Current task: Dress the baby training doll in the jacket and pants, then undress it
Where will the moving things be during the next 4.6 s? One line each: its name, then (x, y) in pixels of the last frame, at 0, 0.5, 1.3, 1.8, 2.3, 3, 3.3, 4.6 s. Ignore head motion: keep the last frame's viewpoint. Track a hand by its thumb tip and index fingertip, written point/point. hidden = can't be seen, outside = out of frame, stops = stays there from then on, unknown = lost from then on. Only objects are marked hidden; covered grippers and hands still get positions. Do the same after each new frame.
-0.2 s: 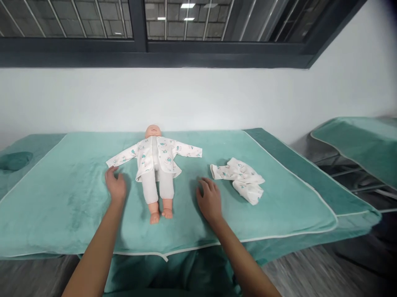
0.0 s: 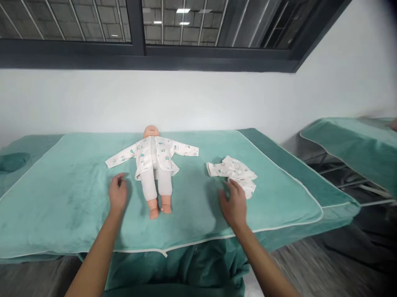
white patterned baby pants: (234, 173) (225, 176) (157, 205) (146, 228) (139, 224) (143, 229) (145, 238) (156, 229)
left hand: (124, 181)/(125, 175) (164, 213)/(166, 202) (116, 176)/(119, 164) (62, 201)/(115, 168) (126, 163)/(130, 169) (145, 183)/(148, 177) (147, 183)/(155, 185) (162, 204)/(159, 203)
right hand: (221, 191)/(224, 183) (231, 173)/(230, 169) (179, 190)/(183, 183) (155, 186)/(167, 169) (151, 197)/(153, 179) (144, 174)/(160, 177) (149, 209)/(148, 203) (169, 210)/(168, 206)

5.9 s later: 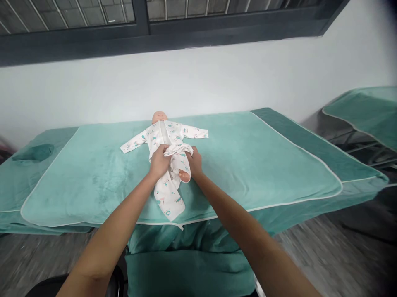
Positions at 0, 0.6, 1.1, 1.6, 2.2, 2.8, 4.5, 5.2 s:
white patterned baby pants: (172, 177) (171, 173) (170, 171) (169, 173) (169, 171) (171, 174) (172, 195) (164, 180)
left hand: (170, 155)/(171, 150) (166, 149)/(163, 150) (167, 146)/(162, 154) (167, 141)/(162, 149) (165, 146)/(164, 148) (170, 160)/(169, 161) (169, 198)/(167, 193) (148, 170)/(148, 168)
right hand: (186, 151)/(188, 153) (164, 153)/(169, 154) (168, 149)/(166, 152) (165, 158)/(167, 159) (168, 158)/(160, 151) (166, 151)/(162, 153) (164, 175)/(162, 177) (166, 165)/(162, 165)

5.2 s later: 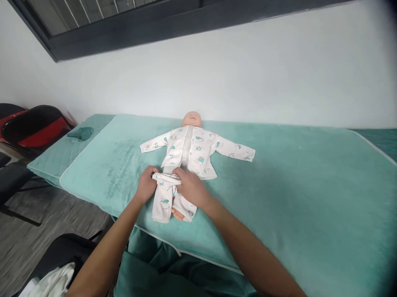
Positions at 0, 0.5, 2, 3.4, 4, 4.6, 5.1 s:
white patterned baby pants: (172, 196) (177, 191) (180, 192) (181, 193) (181, 179) stops
left hand: (158, 180)/(158, 177) (166, 173)/(165, 169) (158, 159)/(157, 157) (167, 178)/(168, 177) (170, 143)/(168, 145) (173, 155)/(173, 154) (172, 159)/(172, 155)
right hand: (179, 181)/(173, 179) (184, 174)/(180, 169) (230, 166)/(232, 167) (205, 175)/(207, 175) (201, 152)/(204, 154) (204, 149)/(207, 156) (203, 159)/(208, 162)

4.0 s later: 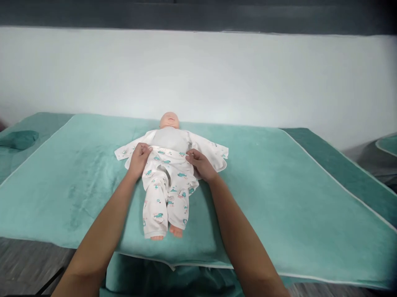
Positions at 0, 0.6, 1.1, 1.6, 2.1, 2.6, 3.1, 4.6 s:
white patterned baby pants: (167, 187) (167, 188) (170, 186) (173, 186) (169, 187) (169, 186) (169, 183) (169, 179)
left hand: (151, 148)/(148, 151) (155, 161)/(155, 160) (155, 166)/(154, 161) (159, 158)/(153, 154) (152, 156)/(151, 152) (151, 151)/(153, 149) (149, 142)/(150, 147) (149, 140)/(156, 134)
right hand: (186, 156)/(188, 157) (188, 152)/(190, 159) (189, 163)/(192, 165) (189, 150)/(193, 156) (189, 156)/(188, 155) (189, 151)/(188, 149) (181, 138)/(186, 140) (187, 144)/(187, 144)

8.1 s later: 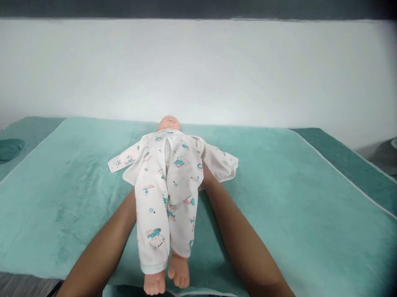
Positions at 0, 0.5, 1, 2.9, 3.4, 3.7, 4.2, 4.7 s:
right hand: (181, 159)/(180, 151) (185, 156)/(181, 153) (187, 154)/(188, 157) (187, 155)/(186, 154) (197, 179)/(197, 169) (187, 240)/(186, 223) (196, 243)/(189, 238) (199, 262)/(193, 246)

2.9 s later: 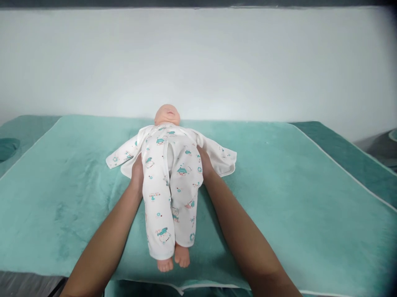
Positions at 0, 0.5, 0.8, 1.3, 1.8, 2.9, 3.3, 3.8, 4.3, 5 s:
white patterned baby pants: (171, 183) (168, 182) (167, 186) (168, 189) (167, 193) (162, 197) (166, 193) (167, 187) (168, 190) (166, 194)
baby training doll: (170, 168) (168, 170) (166, 177) stops
right hand: (186, 151)/(185, 150) (196, 175)/(196, 164) (187, 234)/(185, 218) (196, 238)/(189, 233) (200, 256)/(193, 241) (175, 262)/(173, 266) (197, 258)/(198, 252) (188, 242)/(192, 232) (196, 249)/(194, 234) (217, 246)/(218, 257)

